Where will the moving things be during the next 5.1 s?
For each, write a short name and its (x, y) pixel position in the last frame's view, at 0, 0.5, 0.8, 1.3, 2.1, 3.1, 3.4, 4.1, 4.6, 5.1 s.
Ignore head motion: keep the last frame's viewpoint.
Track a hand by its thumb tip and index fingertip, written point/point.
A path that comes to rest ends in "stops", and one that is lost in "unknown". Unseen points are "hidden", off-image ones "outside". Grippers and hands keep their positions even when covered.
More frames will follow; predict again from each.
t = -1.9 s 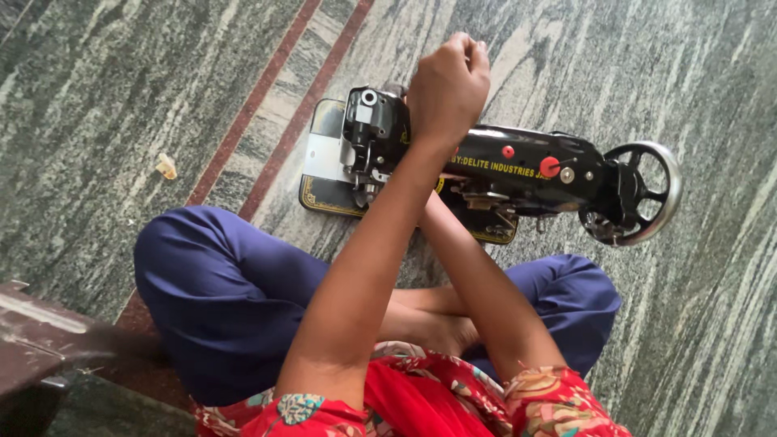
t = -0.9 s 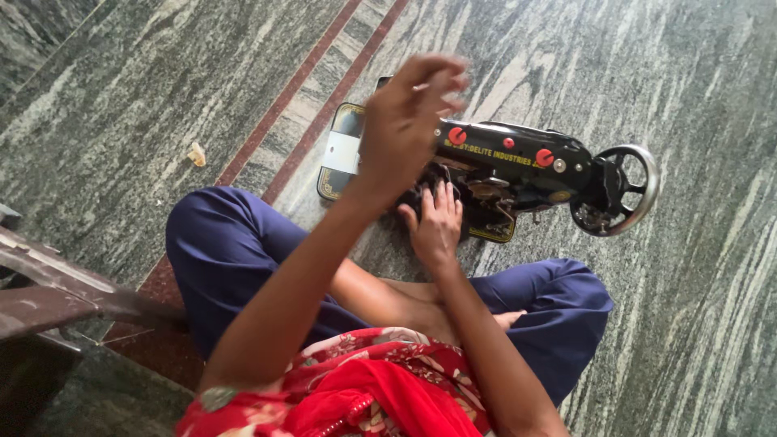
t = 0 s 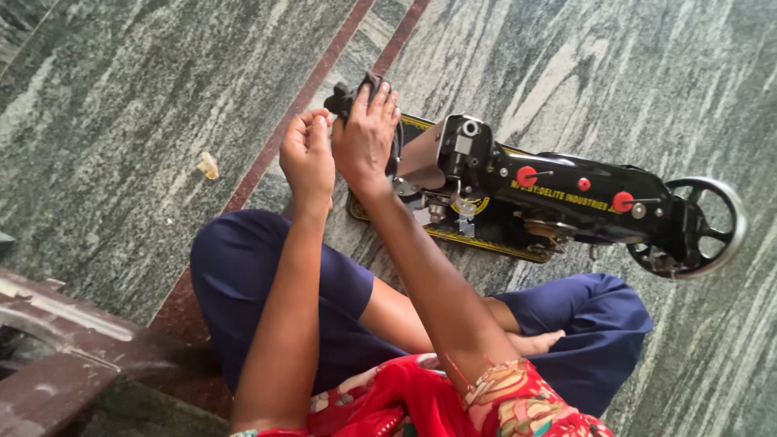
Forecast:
black cleaning cloth: (362, 107) (360, 226) (439, 234) (417, 109) hidden (436, 233) (383, 212) (370, 182) (349, 196) (359, 209)
left hand: (319, 116)/(326, 113) (320, 135)/(323, 131) (347, 157)/(335, 150) (358, 158)/(353, 162) (352, 154)/(338, 165) (333, 148)/(326, 149) (346, 133)/(332, 125) (381, 187)/(351, 163) (319, 122)/(311, 116) (318, 128)/(293, 110)
right hand: (339, 119)/(371, 87) (357, 260)/(353, 222) (444, 246)/(450, 214) (408, 127)/(421, 99) (451, 142)/(463, 113) (414, 248)/(428, 224) (365, 236)/(359, 201) (331, 220)/(347, 173) (344, 245)/(344, 192) (337, 247)/(318, 209)

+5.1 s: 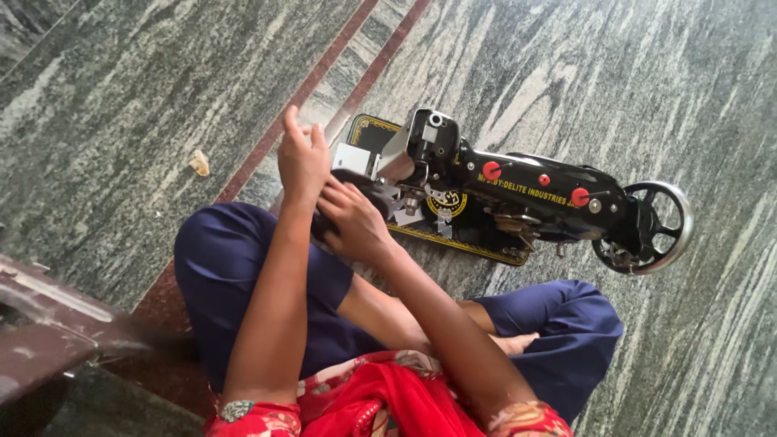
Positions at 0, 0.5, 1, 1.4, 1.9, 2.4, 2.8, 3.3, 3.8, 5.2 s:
black cleaning cloth: (354, 202) (429, 230) (470, 206) (399, 115) (426, 228) (363, 170) (353, 134) (377, 227) (429, 220) (433, 213)
left hand: (317, 125)/(294, 107) (334, 148)/(329, 159) (351, 156)/(345, 165) (357, 145)/(342, 161) (318, 137)/(306, 123) (320, 120)/(313, 99) (305, 110)/(288, 92) (336, 155)/(349, 146) (338, 169)/(351, 164) (329, 170)/(315, 148)
right hand: (333, 237)/(315, 200) (434, 247)/(434, 213) (428, 196)/(431, 200) (417, 140)/(422, 110) (417, 250)/(428, 217) (330, 180)/(346, 145) (325, 141)/(353, 107) (372, 252)/(374, 211) (412, 222)/(429, 188) (425, 207)/(447, 193)

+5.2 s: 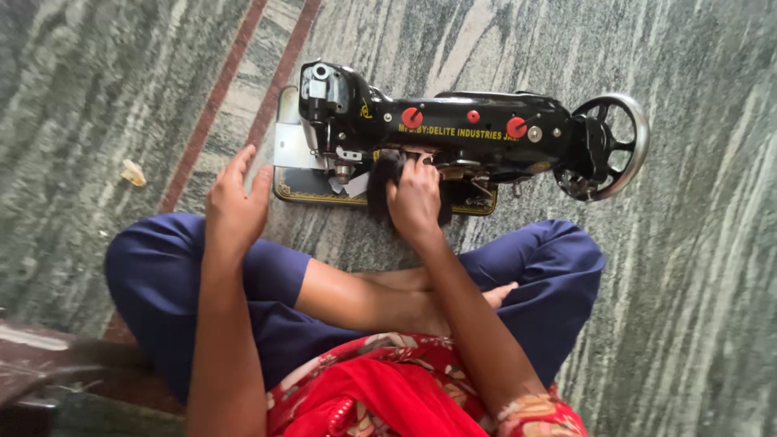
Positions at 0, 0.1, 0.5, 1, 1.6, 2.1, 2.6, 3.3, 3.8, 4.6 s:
black cleaning cloth: (398, 188) (397, 194) (377, 83) (417, 177) (423, 196) (322, 109) (356, 76) (408, 187) hidden hidden
left hand: (266, 169)/(248, 149) (270, 163)/(250, 139) (283, 137)/(258, 117) (280, 151)/(248, 131) (290, 163)/(255, 137) (292, 146)/(259, 121) (294, 149)/(248, 127) (285, 155)/(237, 137) (285, 144)/(252, 126) (287, 148)/(263, 131)
right hand: (389, 183)/(409, 164) (387, 164)/(404, 150) (363, 115)/(374, 84) (359, 176)/(377, 171) (394, 198)/(420, 171) (339, 149)/(337, 120) (349, 106)/(351, 69) (375, 197)/(388, 166) (360, 125)/(368, 92) (358, 152)/(362, 121)

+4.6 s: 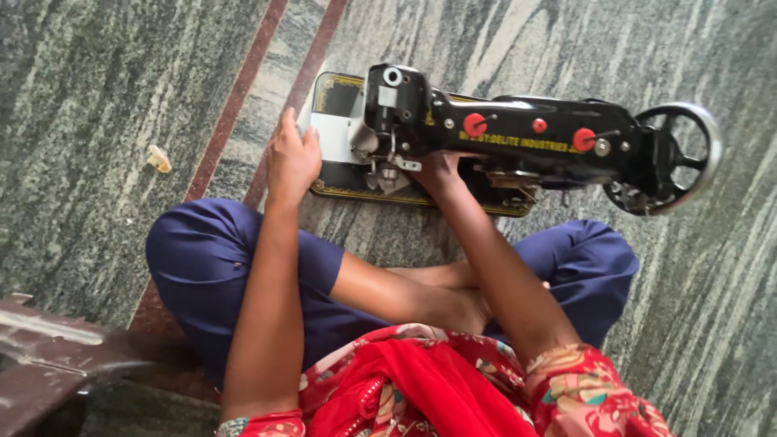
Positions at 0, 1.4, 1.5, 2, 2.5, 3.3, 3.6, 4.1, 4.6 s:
black cleaning cloth: hidden (449, 79) (452, 58) (456, 133) (460, 208) (540, 207) (557, 219) (546, 237) (535, 249)
left hand: (313, 128)/(288, 108) (404, 181)/(402, 171) (404, 175)/(397, 165) (387, 191)/(392, 157) (392, 206)/(385, 164) (392, 201)/(392, 165) stops
right hand: (388, 138)/(395, 105) (422, 95)/(449, 68) (431, 73)/(459, 45) (405, 143)/(420, 122) (421, 205)/(446, 182) (541, 223)/(543, 202) (523, 217)/(523, 194) (518, 230)/(523, 220) (516, 240)/(523, 222)

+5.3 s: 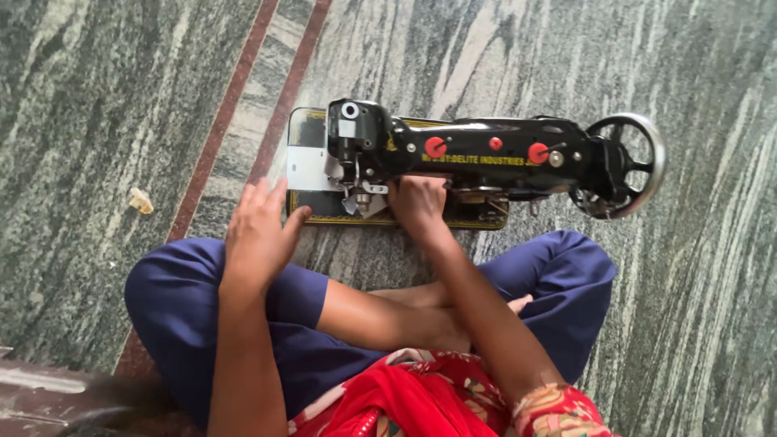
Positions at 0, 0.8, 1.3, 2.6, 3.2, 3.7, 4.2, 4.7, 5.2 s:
black cleaning cloth: hidden hidden (396, 220) (418, 212) (431, 206) (411, 211) (398, 99) (422, 214) (440, 226)
left hand: (308, 209)/(282, 179) (273, 165)/(246, 143) (277, 172)/(245, 149) (277, 161)/(249, 145) (282, 165)/(248, 150) (288, 168)/(255, 151) (292, 166)/(269, 154) (290, 170)/(275, 172) (285, 170)/(273, 173)
right hand: (389, 181)/(398, 156) (365, 173)/(364, 151) (366, 243)/(362, 209) (375, 212)/(382, 186) (375, 196)/(385, 179) (371, 215)/(374, 189) (379, 125)/(396, 97) (382, 199)/(399, 174) (434, 253)/(451, 213)

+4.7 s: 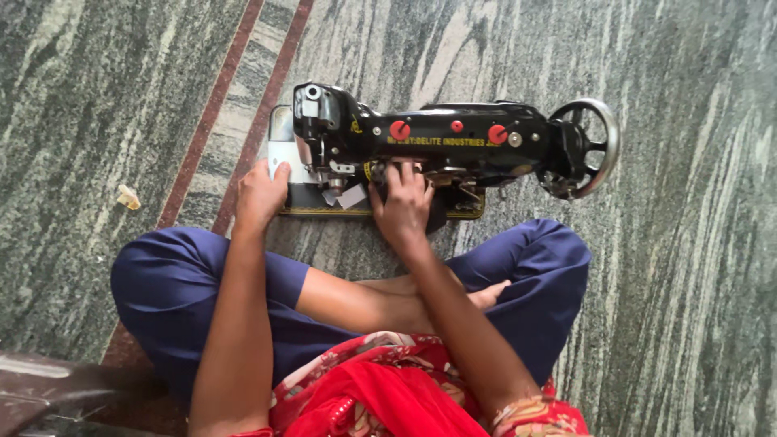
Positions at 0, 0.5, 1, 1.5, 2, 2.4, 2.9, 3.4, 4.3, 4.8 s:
black cleaning cloth: (413, 204) (425, 208) (431, 141) (447, 159) (363, 144) (339, 149) (392, 192) (356, 165) (385, 216) (403, 111)
right hand: (373, 189)/(389, 166) (420, 234)/(435, 195) (421, 136)/(411, 97) (407, 173)/(420, 129) (356, 174)/(354, 112) (334, 191)/(338, 131) (387, 208)/(401, 170) (349, 194)/(355, 142) (392, 244)/(388, 201) (394, 121)/(367, 108)

